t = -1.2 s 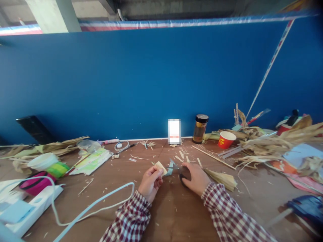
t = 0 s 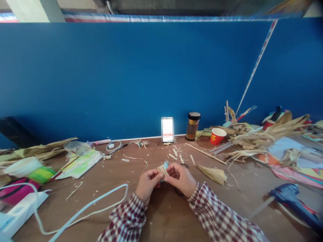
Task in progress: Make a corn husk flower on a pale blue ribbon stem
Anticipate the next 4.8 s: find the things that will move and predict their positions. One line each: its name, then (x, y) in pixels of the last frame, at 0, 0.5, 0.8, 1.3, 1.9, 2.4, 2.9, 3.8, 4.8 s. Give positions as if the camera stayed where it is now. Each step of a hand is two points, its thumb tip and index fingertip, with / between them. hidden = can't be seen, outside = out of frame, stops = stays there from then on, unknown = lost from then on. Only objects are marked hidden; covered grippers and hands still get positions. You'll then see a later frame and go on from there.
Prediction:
small corn husk piece: (163, 171) (159, 170) (152, 165) (156, 167) (164, 180) (164, 170) (165, 170) (166, 172) (166, 175)
left hand: (165, 173)/(164, 176) (160, 169)/(158, 175) (154, 166)/(152, 168) (155, 167)/(155, 166) (164, 175)/(160, 174) (164, 175)/(163, 172) (163, 173)/(163, 172) (163, 172)/(159, 165) (164, 173)/(163, 168)
right hand: (164, 178)/(167, 173) (169, 169)/(172, 173) (175, 165)/(173, 165) (184, 159)/(181, 155) (168, 183)/(165, 175) (169, 171)/(169, 171) (169, 169)/(170, 170) (170, 168)/(172, 165) (170, 169)/(173, 164)

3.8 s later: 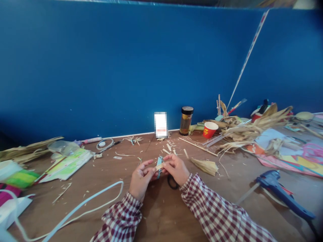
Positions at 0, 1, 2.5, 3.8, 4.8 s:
small corn husk piece: (159, 167) (159, 171) (159, 171) (160, 173) (144, 161)
left hand: (156, 168)/(152, 161) (157, 168)/(156, 164) (160, 172)/(157, 168) (163, 175)/(163, 176) (148, 163)/(146, 163)
right hand: (163, 163)/(165, 160) (164, 164)/(166, 159) (162, 166)/(164, 160) (161, 168)/(164, 162) (175, 167)/(171, 165)

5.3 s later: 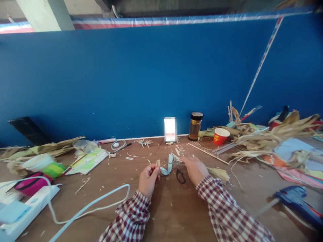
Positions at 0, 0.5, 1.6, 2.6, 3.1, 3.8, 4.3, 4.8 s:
black-handled scissors: (179, 169) (182, 162) (168, 169) (167, 182) stops
small corn husk piece: (158, 164) (157, 164) (152, 162) (146, 160) stops
left hand: (161, 167)/(159, 168) (160, 166)/(159, 168) (156, 164)/(154, 166) (148, 162)/(148, 163) stops
right hand: (187, 164)/(180, 161) (184, 164)/(179, 158) (169, 173)/(165, 166) (171, 181)/(164, 185) (171, 181)/(164, 185) (172, 181)/(164, 186) (172, 181)/(165, 186) (173, 179)/(165, 184)

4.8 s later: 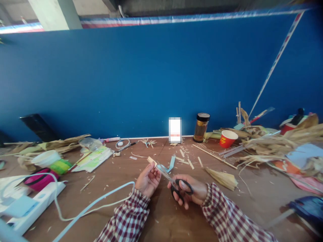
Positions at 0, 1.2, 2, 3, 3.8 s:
black-handled scissors: (174, 184) (177, 178) (178, 169) stops
small corn husk piece: (152, 162) (151, 162) (165, 171) (163, 169) (162, 171)
left hand: (153, 164)/(153, 164) (154, 163)/(153, 164) (174, 177)/(171, 174) (173, 176)/(170, 174) (170, 173)/(166, 171)
right hand: (180, 182)/(170, 187) (179, 173)/(173, 182) (182, 175)/(183, 172) (170, 179)/(169, 171) (176, 169)/(175, 172)

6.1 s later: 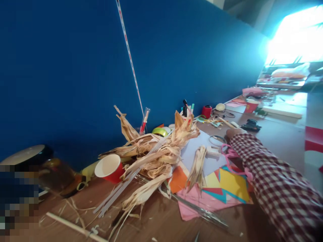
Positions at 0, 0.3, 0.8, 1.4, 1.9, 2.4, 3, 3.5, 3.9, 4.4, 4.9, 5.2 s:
right hand: (224, 122)/(223, 120) (244, 112)/(246, 116) unknown

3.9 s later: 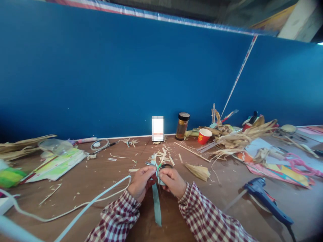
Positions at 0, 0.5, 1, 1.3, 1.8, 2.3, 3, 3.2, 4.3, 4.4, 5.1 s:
left hand: (157, 168)/(157, 171) (160, 169)/(158, 176) (160, 168)/(159, 174) (159, 168)/(158, 173) (160, 167)/(161, 172) (160, 168)/(161, 173) (159, 167)/(158, 170) (163, 172)/(162, 171) (162, 170)/(160, 174) stops
right hand: (158, 173)/(159, 182) (161, 167)/(162, 171) (162, 166)/(163, 172) (163, 166)/(163, 172) (162, 167)/(163, 174) (162, 167)/(163, 173) (165, 163)/(166, 169) (164, 164)/(165, 170) (162, 166)/(162, 172) (162, 166)/(162, 171) (160, 169)/(160, 170)

